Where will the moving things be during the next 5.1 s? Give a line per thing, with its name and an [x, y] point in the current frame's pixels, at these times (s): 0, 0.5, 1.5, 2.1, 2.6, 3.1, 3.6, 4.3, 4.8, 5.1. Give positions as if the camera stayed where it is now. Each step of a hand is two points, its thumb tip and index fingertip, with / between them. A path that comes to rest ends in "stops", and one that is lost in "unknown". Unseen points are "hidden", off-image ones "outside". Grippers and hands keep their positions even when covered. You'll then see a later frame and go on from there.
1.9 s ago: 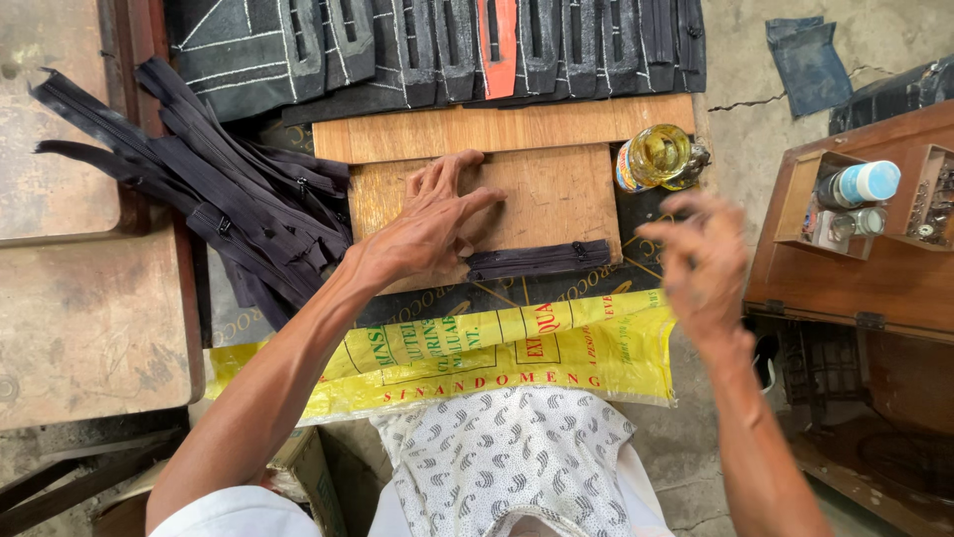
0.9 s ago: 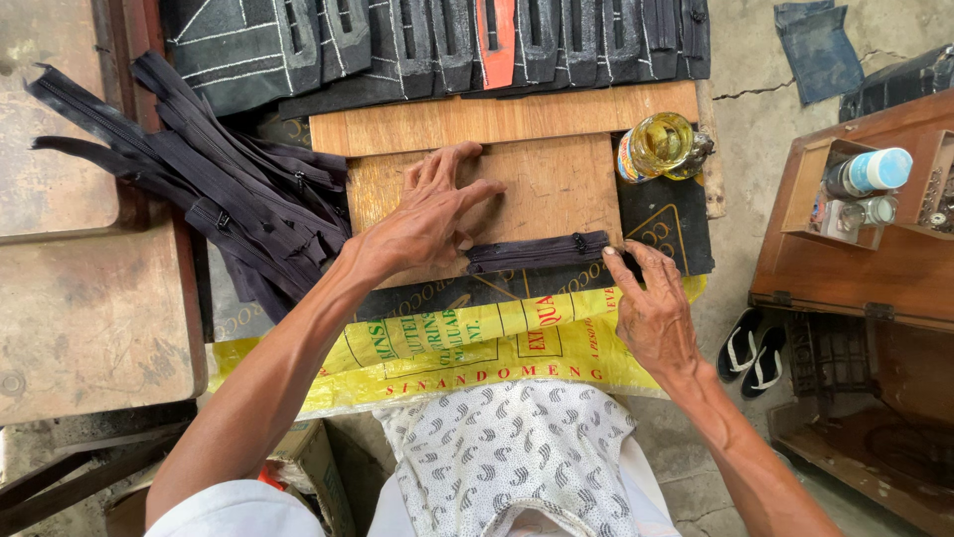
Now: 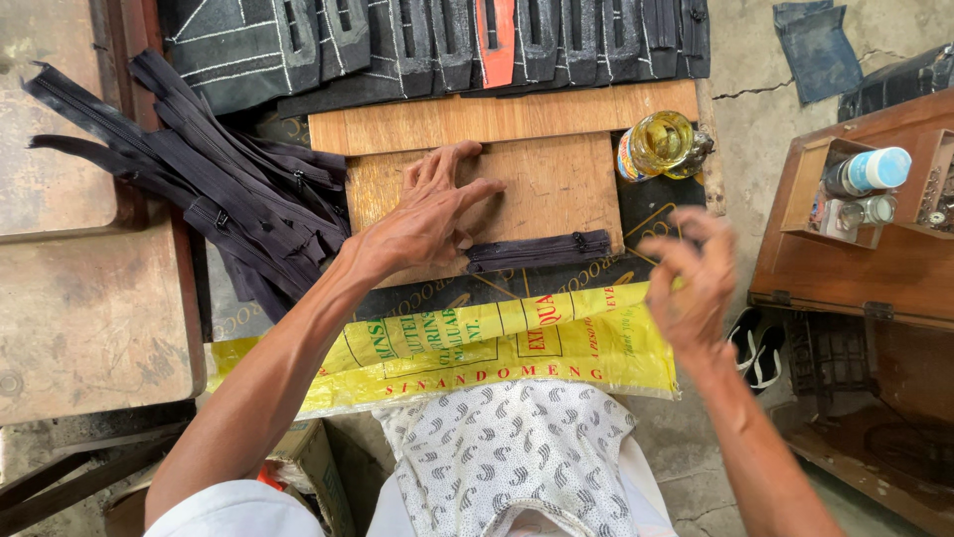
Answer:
right hand: [663, 255]/[643, 245] [679, 176]/[682, 163] [558, 348]/[566, 259] [530, 349]/[516, 265] [520, 350]/[505, 265] [503, 344]/[478, 261] [503, 346]/[483, 275] [583, 254]/[611, 192] [587, 256]/[625, 195] [588, 256]/[627, 194]

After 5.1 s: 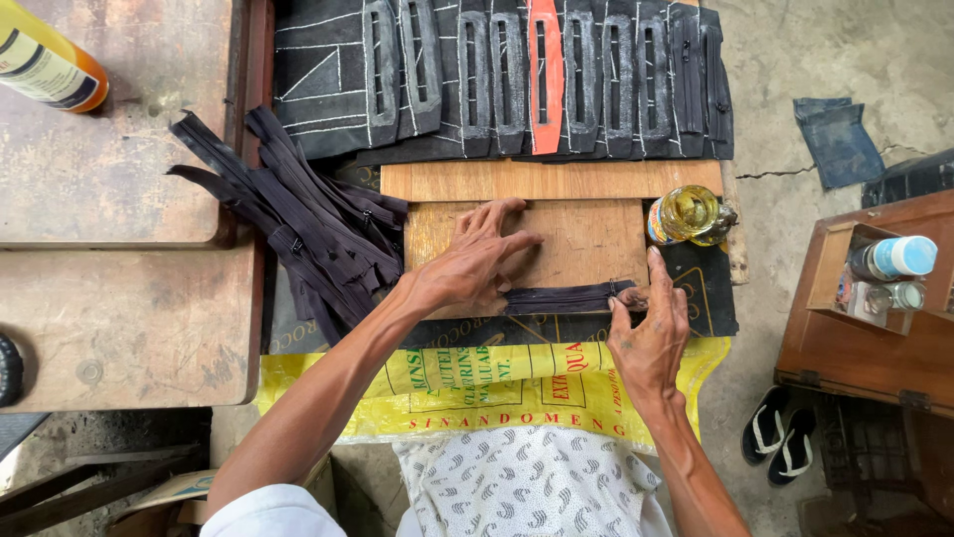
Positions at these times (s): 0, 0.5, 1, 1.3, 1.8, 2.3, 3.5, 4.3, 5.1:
short dark navy zipper: [569, 298] [568, 300] [642, 242] [731, 101] [670, 112] [659, 83] hidden [664, 92] [664, 92]
short dark navy zipper: hidden hidden hidden hidden hidden hidden hidden [378, 181] [583, 273]
left hand: [497, 291]/[540, 236] [501, 291]/[543, 238] [500, 250]/[519, 219] [497, 238]/[499, 212] [496, 236]/[497, 207] [497, 234]/[498, 200] [510, 226]/[499, 227] [336, 289]/[344, 288] [595, 264]/[586, 282]
right hand: [616, 305]/[654, 250] [616, 303]/[658, 245] [718, 235]/[824, 190] [814, 45]/outside [694, 52]/outside [667, 23]/outside [657, 27]/[638, 0] [393, 185]/[371, 71] [717, 235]/[772, 177]

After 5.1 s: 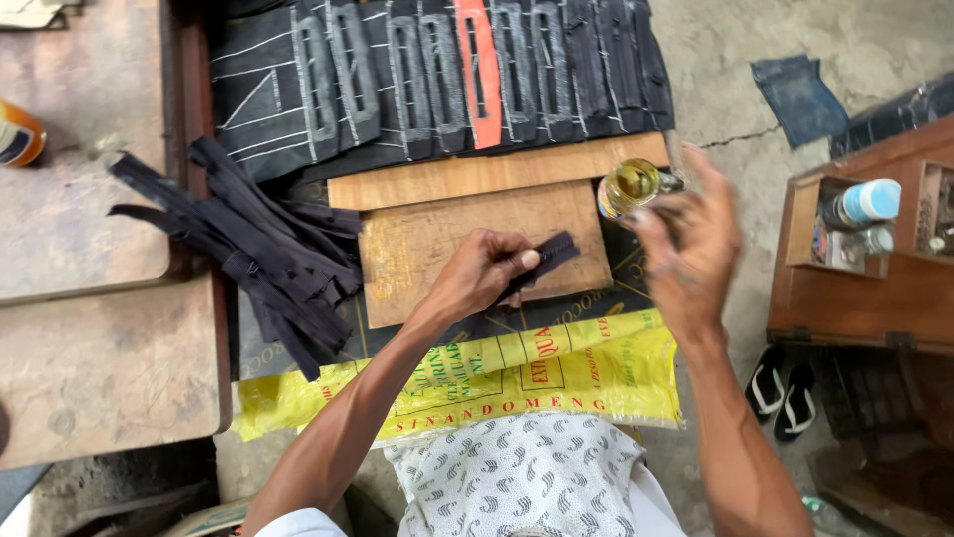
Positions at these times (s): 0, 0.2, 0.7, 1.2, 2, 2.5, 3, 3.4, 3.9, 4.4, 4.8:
short dark navy zipper: [529, 267] [566, 281] [578, 290] [570, 286] [558, 290] stops
left hand: [539, 257]/[534, 276] [589, 273]/[581, 279] [602, 282]/[592, 289] [568, 292]/[561, 294] [511, 296]/[507, 293] [511, 302]/[492, 285] [488, 308]/[512, 307] [499, 302]/[505, 274] [497, 291]/[504, 267] [497, 300]/[541, 268] [492, 297]/[550, 281]
right hand: [643, 218]/[688, 158] [696, 291]/[746, 259] [656, 311]/[686, 274] [631, 315]/[641, 268] [580, 301]/[631, 261] [579, 308]/[621, 270] [601, 296]/[633, 265] [613, 309]/[627, 287] [532, 332]/[522, 293] [626, 320]/[637, 282] [630, 319]/[625, 279]

